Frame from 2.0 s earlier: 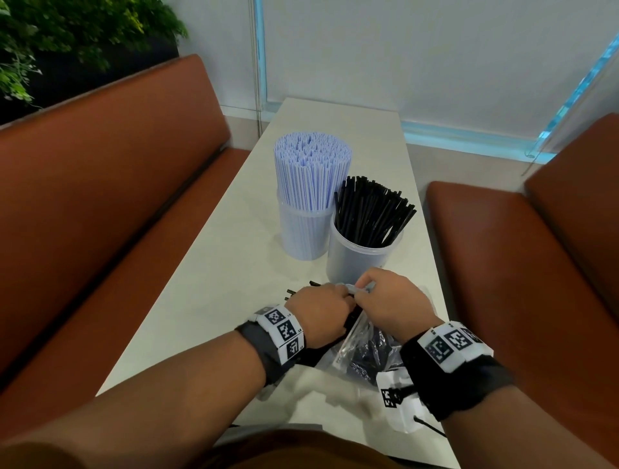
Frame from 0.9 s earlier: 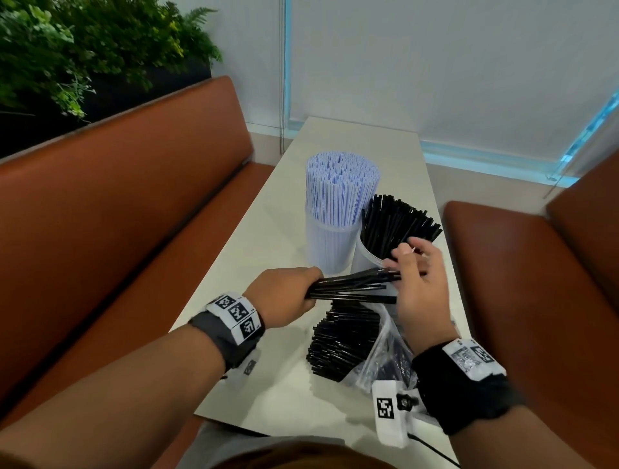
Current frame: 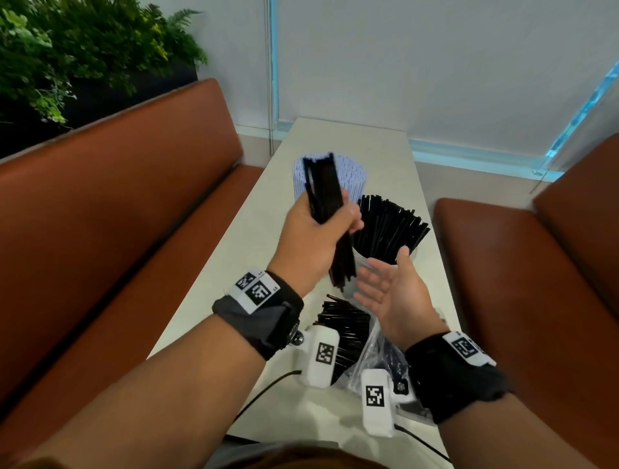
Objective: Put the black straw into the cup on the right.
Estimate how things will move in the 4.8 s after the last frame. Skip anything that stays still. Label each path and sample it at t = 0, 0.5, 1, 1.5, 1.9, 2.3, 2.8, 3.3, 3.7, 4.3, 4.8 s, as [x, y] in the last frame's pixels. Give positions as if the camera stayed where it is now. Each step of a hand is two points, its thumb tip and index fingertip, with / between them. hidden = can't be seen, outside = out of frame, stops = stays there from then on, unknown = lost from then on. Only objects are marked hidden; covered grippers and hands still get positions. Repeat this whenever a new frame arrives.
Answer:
bundle of black straws: [331, 219] [341, 224] [357, 225] [373, 199] [377, 220] hidden hidden hidden hidden hidden hidden
bundle of black straws: hidden hidden hidden hidden hidden hidden hidden hidden hidden [313, 308] [302, 295]
left hand: [354, 206]/[348, 199] [358, 213]/[352, 210] [368, 198]/[368, 195] [387, 187]/[387, 185] [394, 225]/[377, 200] [407, 233]/[404, 205] [403, 222]/[405, 196] [359, 348]/[358, 326] [359, 333]/[374, 313] [329, 315]/[331, 301] [283, 299]/[283, 294]
right hand: [404, 246]/[366, 261] [378, 252]/[354, 256] [350, 275]/[364, 282] [373, 272]/[377, 277] [378, 286]/[373, 270] [373, 276]/[367, 263] [373, 280]/[365, 270] [372, 320]/[382, 328] [367, 301]/[373, 305] [381, 296]/[374, 296] [379, 260]/[363, 258]

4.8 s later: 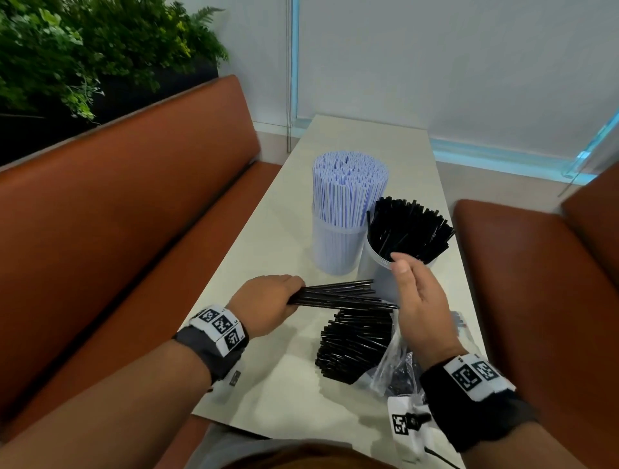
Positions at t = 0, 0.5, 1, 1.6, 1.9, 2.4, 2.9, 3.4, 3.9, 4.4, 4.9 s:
bundle of black straws: [319, 295] [342, 286] [366, 222] [371, 225] [373, 208] [389, 193] hidden hidden hidden hidden hidden
left hand: [300, 298]/[300, 293] [356, 290]/[363, 275] [383, 214]/[376, 209] [390, 211]/[381, 206] [383, 173]/[380, 173] [407, 179]/[401, 184] [439, 224]/[433, 211] [451, 242]/[454, 215] [446, 225]/[435, 205] [412, 234]/[409, 231] [385, 346]/[385, 320]
right hand: [401, 263]/[384, 260] [414, 246]/[381, 258] [417, 252]/[371, 260] [367, 279]/[378, 289] [380, 295]/[387, 271] [402, 271]/[410, 276] [403, 271]/[406, 271] [410, 279]/[409, 277] [402, 273]/[408, 272] [406, 272]/[407, 264] [394, 322]/[398, 333]

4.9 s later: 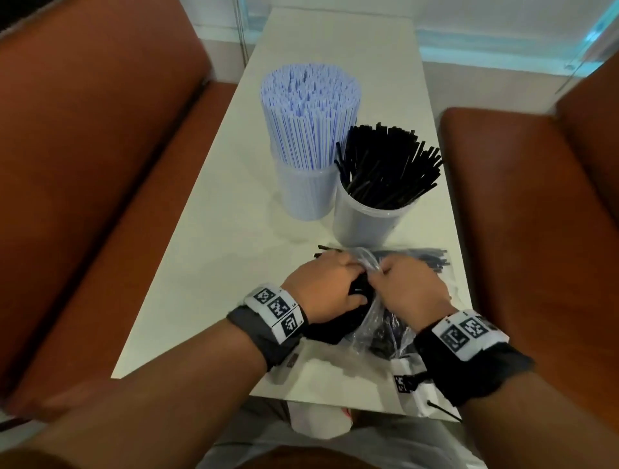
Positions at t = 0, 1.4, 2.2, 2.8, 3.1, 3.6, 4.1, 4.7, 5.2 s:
bundle of black straws: hidden [265, 240] [316, 210] [316, 174] [326, 179] [334, 111] [371, 134] hidden hidden
left hand: [364, 297]/[364, 268] [251, 245]/[253, 241] [337, 213]/[336, 206] [337, 159]/[328, 158] [350, 174]/[341, 164] [340, 59]/[335, 58] [396, 127]/[383, 117] [437, 177]/[434, 139] [429, 148]/[427, 148]
right hand: [373, 271]/[378, 281] [378, 218]/[359, 223] [409, 186]/[374, 199] [378, 199]/[335, 219] [328, 252]/[330, 245] [382, 227]/[388, 199] [375, 209]/[381, 218] [393, 224]/[391, 228] [373, 209]/[376, 213]

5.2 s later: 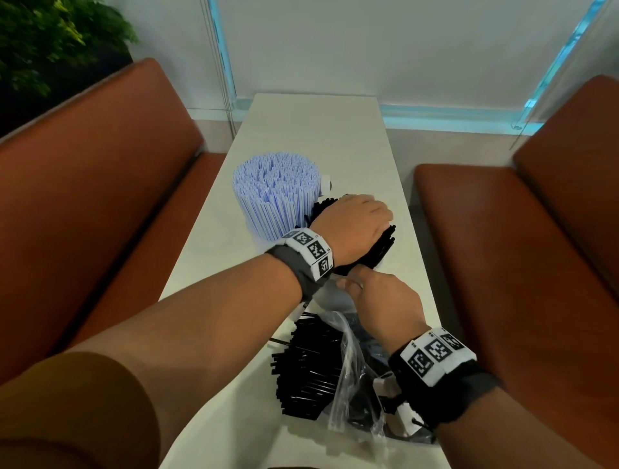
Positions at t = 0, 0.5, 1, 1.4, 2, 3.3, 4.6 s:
bundle of black straws: hidden hidden hidden hidden hidden [267, 310] [296, 237]
left hand: [385, 221]/[386, 219] [381, 237]/[384, 206] [379, 235]/[380, 198] [324, 350]/[326, 342] [352, 355]/[358, 328] [270, 321]/[270, 307] [318, 237]/[314, 231]
right hand: [341, 277]/[346, 279] [345, 279]/[346, 281] [335, 287]/[354, 295] [355, 326]/[359, 331] [349, 314]/[352, 318] [326, 283]/[314, 276] [331, 272]/[309, 269]

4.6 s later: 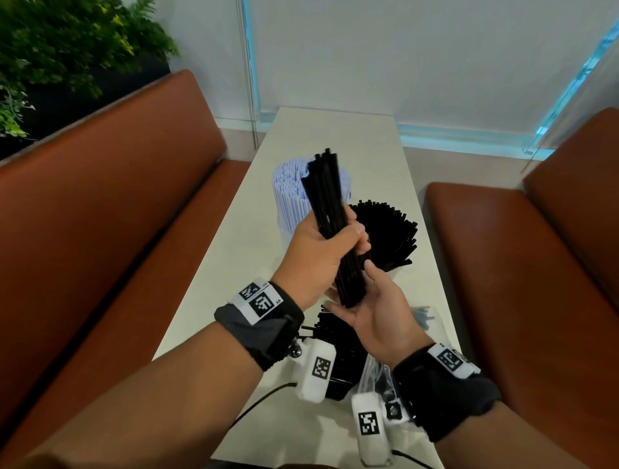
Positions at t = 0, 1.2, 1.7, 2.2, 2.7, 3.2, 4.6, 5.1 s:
bundle of black straws: [337, 228] [350, 189] hidden hidden hidden hidden hidden hidden
bundle of black straws: hidden hidden hidden hidden hidden hidden [299, 308] [317, 285]
left hand: [356, 229]/[353, 223] [366, 180]/[361, 180] [395, 204]/[381, 156] [396, 245]/[394, 215] [364, 243]/[360, 232] [364, 361]/[369, 330] [305, 316]/[309, 304] [331, 288]/[337, 277]
right hand: [361, 265]/[340, 262] [372, 273]/[374, 276] [373, 273]/[374, 275] [374, 272]/[371, 275] [366, 290]/[383, 299] [371, 314]/[377, 320] [357, 272]/[337, 279] [379, 264]/[347, 277]

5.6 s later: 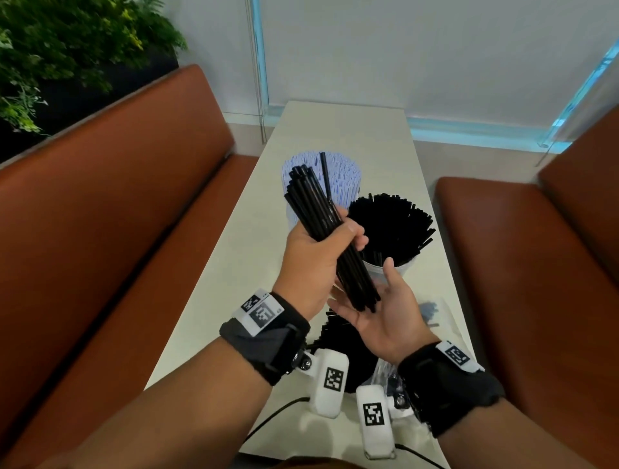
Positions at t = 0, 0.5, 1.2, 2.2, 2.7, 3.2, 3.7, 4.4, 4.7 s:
bundle of black straws: [335, 238] [338, 240] [360, 209] [362, 194] [382, 218] hidden hidden hidden hidden
left hand: [354, 225]/[349, 217] [363, 239]/[356, 229] [371, 170]/[364, 154] [379, 173]/[372, 173] [402, 219]/[392, 212] [417, 224]/[413, 186] [432, 260]/[448, 233] [407, 237]/[407, 203] [410, 243]/[408, 204]
right hand: [388, 258]/[346, 270] [334, 300]/[344, 299] [392, 276]/[389, 269] [383, 268]/[387, 273] [384, 269]/[386, 273] [383, 270]/[383, 271] [405, 283]/[404, 286] [383, 270]/[383, 270] [385, 270]/[380, 268]

